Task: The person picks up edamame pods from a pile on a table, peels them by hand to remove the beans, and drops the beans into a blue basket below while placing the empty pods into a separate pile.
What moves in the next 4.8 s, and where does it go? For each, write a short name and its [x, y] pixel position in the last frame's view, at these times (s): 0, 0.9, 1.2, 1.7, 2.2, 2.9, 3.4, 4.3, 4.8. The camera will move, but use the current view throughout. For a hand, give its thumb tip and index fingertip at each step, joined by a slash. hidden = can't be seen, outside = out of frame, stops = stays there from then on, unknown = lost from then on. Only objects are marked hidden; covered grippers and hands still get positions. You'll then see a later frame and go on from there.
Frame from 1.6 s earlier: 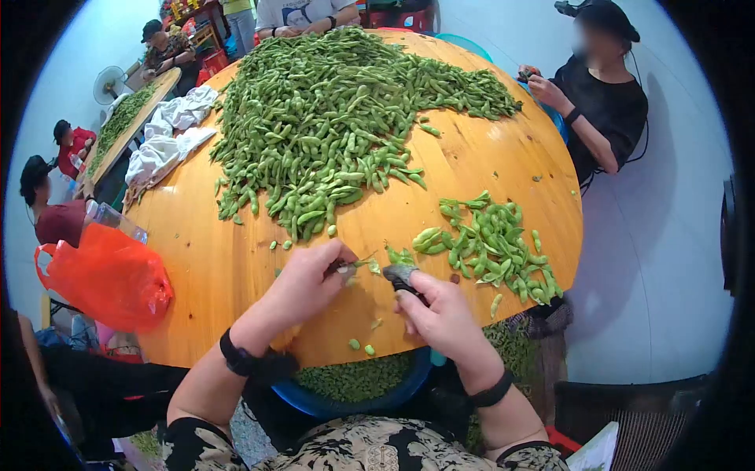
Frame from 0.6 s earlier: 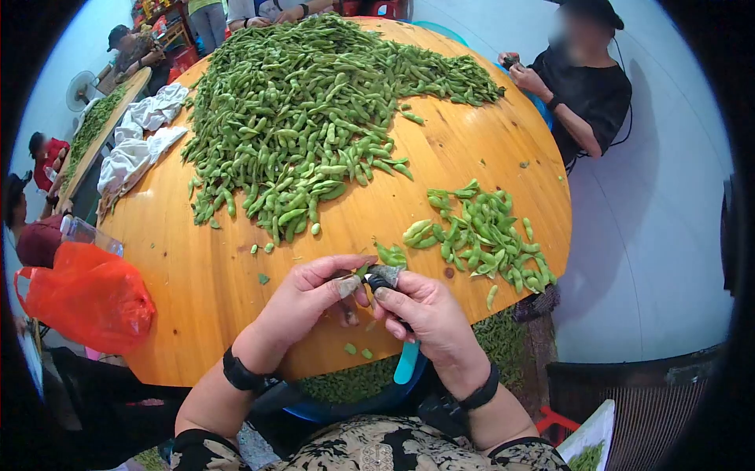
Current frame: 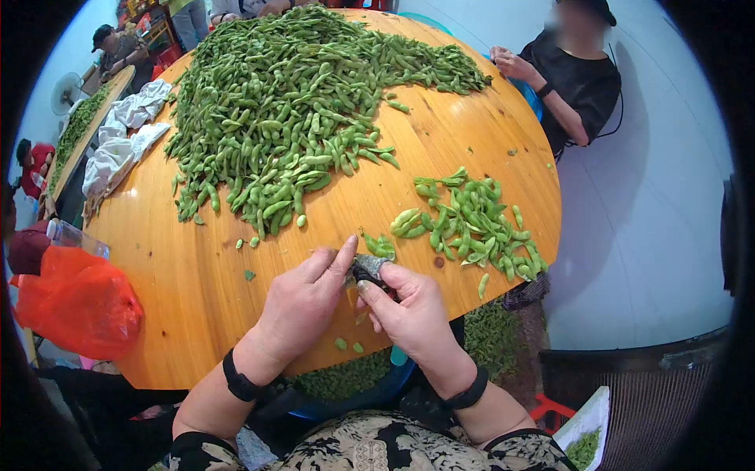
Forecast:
turquoise-handled peeling tool: [400, 346] [425, 328] [459, 319] [459, 320] [459, 320] [413, 336] [398, 339] [399, 341] [395, 336]
green edamame pod: [353, 270] [406, 223] [409, 221] [409, 221] [409, 221] [409, 221] hidden hidden hidden
green edamame pod: hidden hidden hidden hidden [300, 201] [356, 255] [351, 261] [345, 263] [345, 263]
left hand: [333, 283]/[356, 241] [322, 280]/[340, 268] [357, 286]/[360, 276] [305, 248]/[303, 233] [312, 215]/[294, 206] [345, 267]/[357, 244] [349, 277]/[359, 258] [336, 273]/[352, 241] [333, 272]/[353, 245]
right hand: [363, 287]/[354, 278] [410, 263]/[400, 247] [453, 256]/[444, 253] [446, 262]/[433, 256] [441, 264]/[429, 256] [378, 280]/[363, 275] [386, 267]/[367, 260] [361, 282]/[351, 283] [359, 277]/[349, 271]

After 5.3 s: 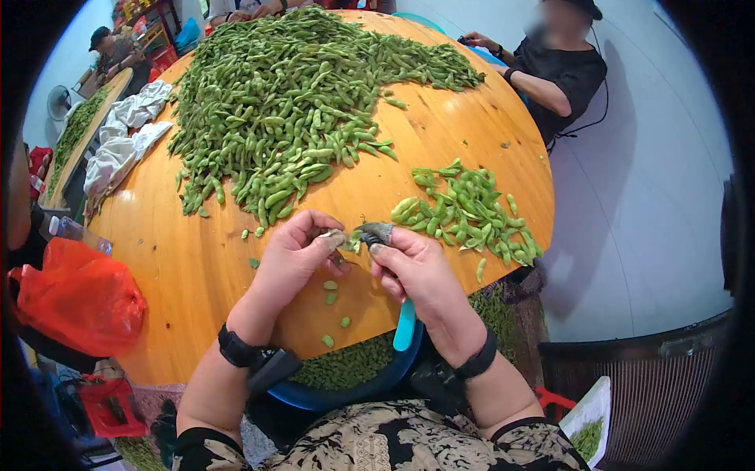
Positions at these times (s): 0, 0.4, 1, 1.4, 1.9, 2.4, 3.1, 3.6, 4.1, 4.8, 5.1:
turquoise-handled peeling tool: [407, 310] [419, 310] [409, 320] [406, 320] [397, 326] [469, 289] [477, 259] [452, 295] [420, 335] [418, 348] [409, 343]
green edamame pod: [352, 241] [380, 231] [367, 267] [372, 262] [363, 273] [451, 216] hidden hidden hidden hidden hidden
green edamame pod: hidden hidden hidden hidden hidden hidden hidden hidden [329, 249] [368, 267] [365, 272]
left hand: [336, 235]/[342, 230] [339, 249]/[345, 244] [349, 260]/[360, 251] [360, 269]/[362, 260] [360, 264]/[366, 268] [314, 248]/[317, 248] [294, 321]/[288, 306] [295, 275]/[297, 261] [318, 259]/[321, 244] [354, 287]/[365, 252] [360, 281]/[370, 253]
right hand: [375, 248]/[365, 245] [400, 244]/[391, 235] [378, 259]/[376, 260] [384, 254]/[384, 258] [376, 261]/[370, 268] [461, 223]/[458, 221] [396, 226]/[399, 221] [409, 270]/[407, 261] [379, 280]/[369, 283] [384, 290]/[378, 300] [383, 281]/[376, 285]

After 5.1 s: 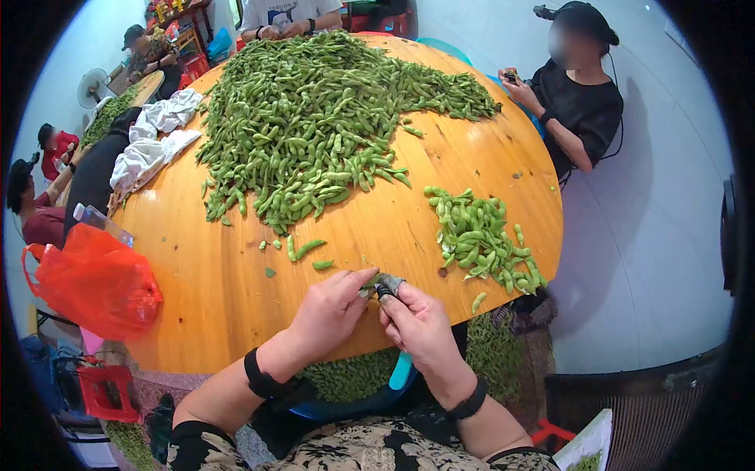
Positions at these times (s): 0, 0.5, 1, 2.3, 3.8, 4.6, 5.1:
turquoise-handled peeling tool: [405, 358] [406, 342] [396, 351] [435, 354] [390, 361] [377, 357] [386, 352]
green edamame pod: [369, 288] [362, 272] [360, 275] hidden hidden hidden hidden
green edamame pod: [323, 265] [323, 265] [323, 265] [318, 244] [341, 290] [336, 288] [330, 290]
left hand: [365, 297]/[376, 272] [354, 281]/[365, 268] [355, 279]/[364, 260] [318, 273]/[323, 257] [343, 304]/[348, 275] [330, 300]/[336, 278] [319, 294]/[333, 278]
right hand: [385, 298]/[378, 302] [382, 283]/[372, 280] [375, 289]/[365, 289] [418, 297]/[408, 284] [355, 304]/[347, 311] [348, 300]/[342, 308] [354, 295]/[347, 299]

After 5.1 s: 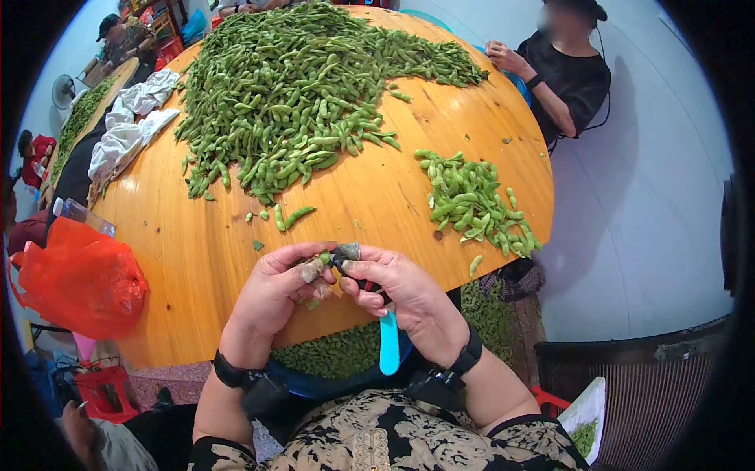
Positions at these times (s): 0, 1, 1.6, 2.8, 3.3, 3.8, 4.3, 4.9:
turquoise-handled peeling tool: [388, 320] [454, 284] [404, 304] [397, 289] [378, 307] [454, 276] [443, 294] [394, 306]
green edamame pod: [324, 258] [428, 204] hidden hidden hidden hidden hidden hidden
green edamame pod: [298, 214] [298, 214] [346, 232] [347, 218] [338, 225] [428, 202] hidden hidden
left hand: [313, 263]/[327, 245] [298, 249]/[299, 231] [337, 252]/[345, 221] [340, 225]/[353, 212] [334, 231]/[353, 227] [331, 292]/[339, 281] [288, 179]/[287, 172] [345, 247]/[355, 215]
right hand: [350, 261]/[343, 265] [444, 223]/[435, 229] [370, 244]/[359, 249] [368, 228]/[359, 231] [358, 241]/[348, 232] [453, 217]/[444, 216] [425, 234]/[412, 228] [365, 247]/[358, 253]

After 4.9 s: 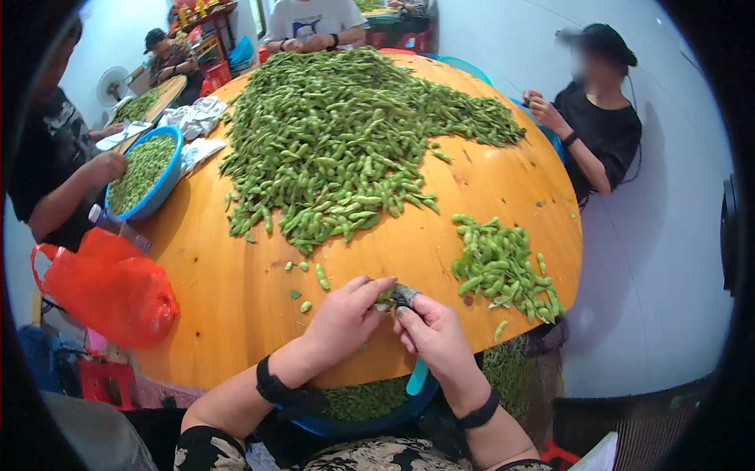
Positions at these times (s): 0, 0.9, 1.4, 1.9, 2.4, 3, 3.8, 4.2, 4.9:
turquoise-handled peeling tool: [420, 367] [418, 353] [402, 368] [478, 346] [437, 376] [432, 371] [426, 356] [434, 354] [415, 364]
green edamame pod: [386, 296] [376, 287] [369, 285] [455, 272] hidden hidden hidden hidden hidden
green edamame pod: [322, 277] [322, 277] [322, 277] [341, 280] [363, 285] [387, 295] [387, 290] [383, 293] [387, 287]
left hand: [380, 308]/[393, 280] [368, 284]/[383, 278] [362, 288]/[373, 284] [336, 314]/[353, 298] [354, 295]/[365, 281] [384, 311]/[393, 287] [382, 300]/[390, 285] [376, 293]/[388, 282] [380, 298]/[382, 292]
right hand: [400, 311]/[392, 315] [398, 299]/[387, 293] [381, 306]/[373, 296] [474, 286]/[468, 292] [413, 316]/[400, 311] [408, 312]/[398, 319] [406, 299]/[395, 298] [407, 301]/[398, 301] [401, 302]/[393, 295]

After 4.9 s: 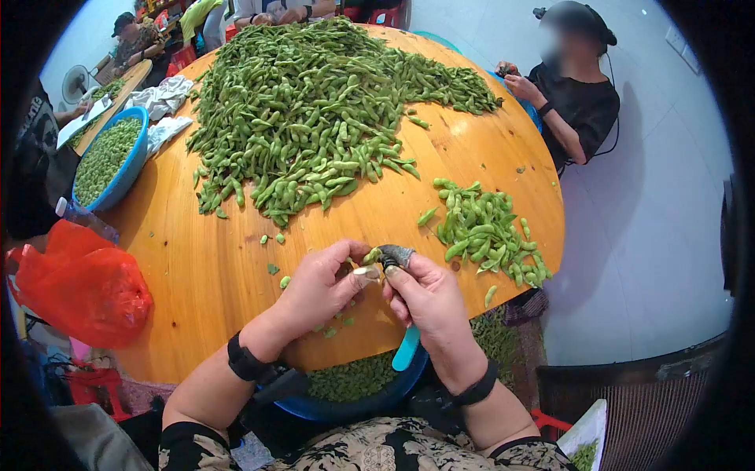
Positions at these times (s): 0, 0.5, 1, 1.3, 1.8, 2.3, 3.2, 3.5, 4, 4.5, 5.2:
turquoise-handled peeling tool: [410, 336] [398, 343] [401, 341] [427, 325] [465, 304] [468, 304] stops
green edamame pod: [372, 256] [355, 259] [362, 260] [404, 240] hidden hidden hidden hidden hidden hidden hidden
left hand: [366, 266]/[367, 260] [341, 263]/[351, 271] [350, 268]/[358, 270] [342, 272]/[352, 271] [304, 291]/[310, 280] [262, 247]/[258, 243] [325, 276]/[327, 264] [287, 290]/[295, 277] [354, 299]/[357, 274] [407, 362]/[424, 342] [322, 305]/[325, 285]
right hand: [390, 269]/[380, 262] [378, 277]/[365, 270] [383, 276]/[372, 260] [425, 256]/[415, 242] [461, 244]/[452, 242] [462, 246]/[454, 244] [461, 247]/[451, 243] stops

